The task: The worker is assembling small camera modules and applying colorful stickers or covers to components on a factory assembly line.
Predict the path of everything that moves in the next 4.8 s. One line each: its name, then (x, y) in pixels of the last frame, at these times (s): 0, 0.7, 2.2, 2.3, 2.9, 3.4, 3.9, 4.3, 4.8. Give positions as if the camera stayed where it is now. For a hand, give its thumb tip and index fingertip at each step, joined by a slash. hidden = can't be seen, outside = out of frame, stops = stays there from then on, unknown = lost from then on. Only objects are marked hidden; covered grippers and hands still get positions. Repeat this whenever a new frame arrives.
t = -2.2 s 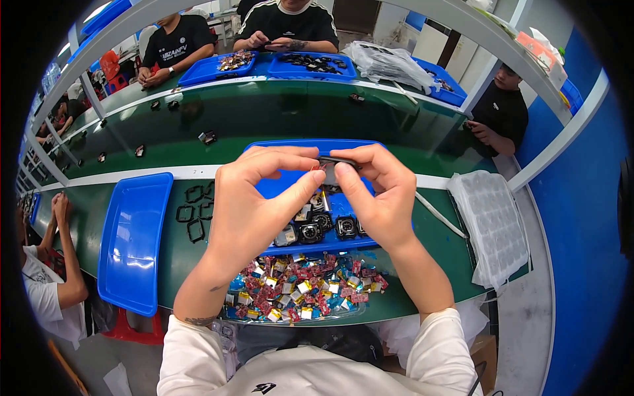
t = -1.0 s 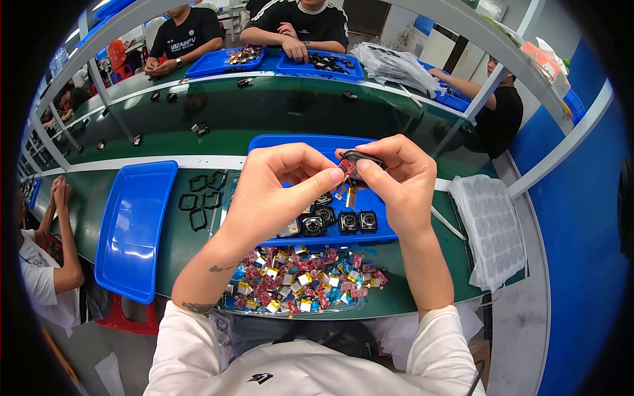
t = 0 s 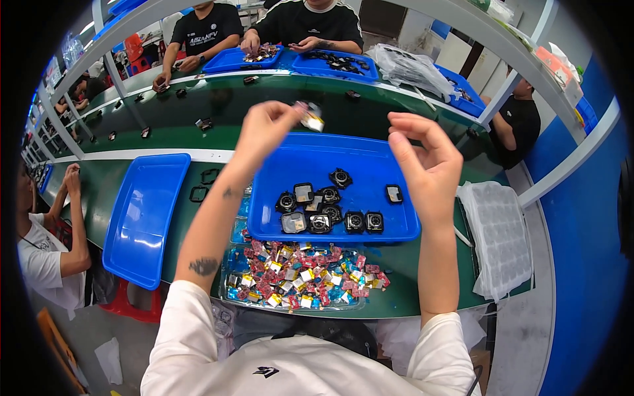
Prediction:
black plastic module casing: (311, 111) (246, 128) stops
red circuit board with battery: (305, 112) (245, 126) stops
red circuit board with battery: hidden hidden (273, 223) (292, 219) (342, 190) (336, 168) (320, 175) (308, 168) (306, 167)
left hand: (303, 110)/(297, 120) (279, 129)/(267, 143) (269, 210)/(261, 210) (284, 207)/(276, 205) (328, 187)/(327, 187) (329, 181)/(317, 172) (335, 187)/(331, 182) (334, 173)/(333, 174) (332, 175)/(329, 177)
right hand: (394, 134)/(395, 120) (394, 139)/(394, 146) (422, 383)/outside outside (354, 190)/(357, 187) (351, 188)/(355, 161) (356, 167)/(352, 163) (360, 165)/(357, 164) (346, 162)/(348, 166)

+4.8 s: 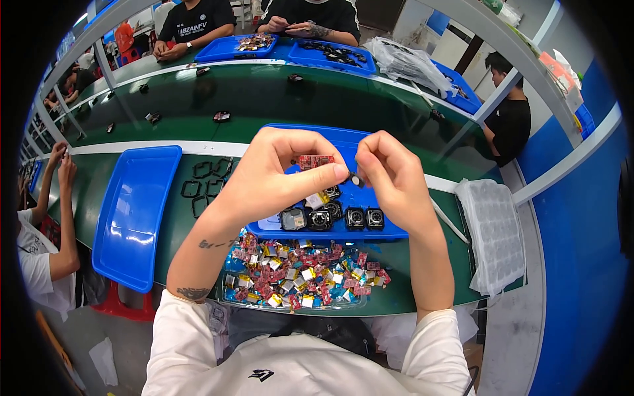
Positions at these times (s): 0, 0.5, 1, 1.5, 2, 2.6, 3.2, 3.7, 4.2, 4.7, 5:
red circuit board with battery: (315, 162) (299, 154) (281, 137) (278, 134) (303, 152) (306, 152) (346, 151) (346, 145) (282, 104) (252, 120) (246, 128)
black plastic module casing: (307, 192) (307, 192) (307, 192) (304, 199) (333, 152) (334, 159) (357, 149) (351, 145) (288, 106) (254, 122) (248, 130)
left hand: (343, 172)/(339, 174) (332, 160)/(328, 162) (313, 136)/(309, 140) (309, 131)/(307, 136) (318, 150)/(315, 149) (318, 150)/(315, 148) (337, 159)/(331, 159) (335, 145)/(326, 141) (274, 103)/(268, 109) (251, 117)/(245, 118) (248, 208)/(250, 201)
right hand: (354, 158)/(355, 162) (322, 191)/(328, 188) (314, 201)/(333, 200) (309, 198)/(320, 190) (327, 156)/(324, 140) (331, 155)/(327, 142) (354, 143)/(355, 134) (351, 149)/(352, 132) (353, 146)/(362, 115) (343, 157)/(344, 149) (332, 165)/(337, 166)

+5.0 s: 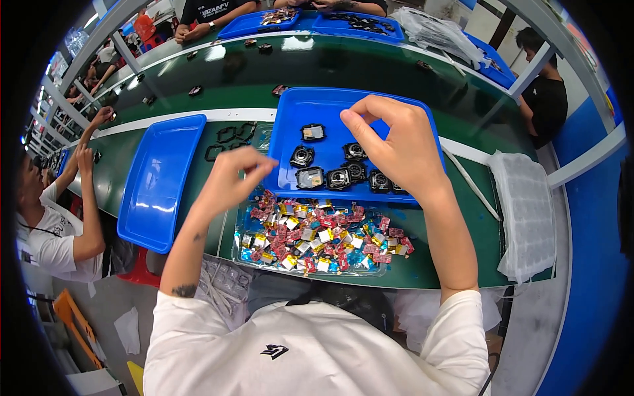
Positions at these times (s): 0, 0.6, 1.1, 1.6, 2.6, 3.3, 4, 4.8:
red circuit board with battery: hidden (329, 152) (346, 127) (336, 124) (318, 109) (313, 103) (313, 108) (318, 109)
left hand: (270, 167)/(273, 160) (321, 144)/(319, 137) (344, 127)/(335, 121) (345, 128)/(343, 121) (344, 115)/(344, 119) (339, 111)/(340, 113) (325, 114)/(324, 111) (330, 112)/(327, 108)
right hand: (349, 118)/(356, 120) (331, 147)/(316, 150) (357, 133)/(361, 129) (369, 117)/(363, 106) (372, 112)/(376, 93) (338, 160)/(343, 151) (344, 125)/(339, 107) (347, 115)/(339, 105)

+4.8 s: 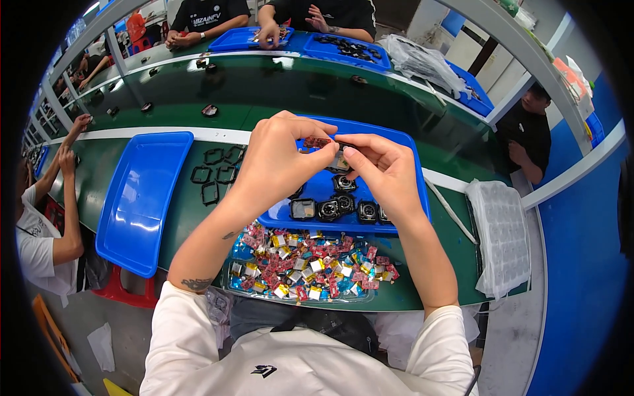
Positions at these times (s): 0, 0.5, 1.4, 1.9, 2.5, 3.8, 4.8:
red circuit board with battery: (317, 143) (324, 147) (332, 151) (347, 149) (349, 141) (266, 112) (242, 99)
black plastic module casing: (344, 151) (350, 147) (355, 143) (361, 145) (354, 137) (269, 110) (249, 103)
left hand: (329, 147)/(326, 141) (340, 148)/(336, 141) (339, 152)/(334, 147) (339, 154)/(335, 154) (341, 141)/(335, 134) (271, 109)/(259, 122) (364, 144)/(366, 136)
right hand: (345, 151)/(337, 139) (356, 144)/(350, 130) (359, 140)/(356, 130) (360, 142)/(357, 131) (360, 144)/(356, 123) (380, 140)/(377, 135) (358, 174)/(359, 134)

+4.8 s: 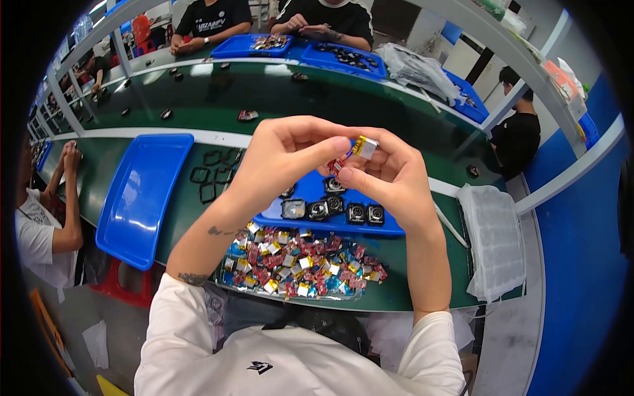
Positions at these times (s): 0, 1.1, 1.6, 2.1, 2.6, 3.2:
red circuit board with battery: (343, 160) (331, 161) (310, 164) (311, 148) (313, 145) (307, 143)
left hand: (347, 143)/(351, 136) (318, 156)/(321, 144) (324, 171)/(319, 168) (330, 157)/(328, 158) (336, 157)/(335, 159) (329, 157)/(329, 157)
right hand: (343, 171)/(345, 135) (338, 171)/(340, 165) (341, 166)/(336, 152) (352, 163)/(347, 148) (350, 157)/(352, 148) (304, 202)/(310, 194)

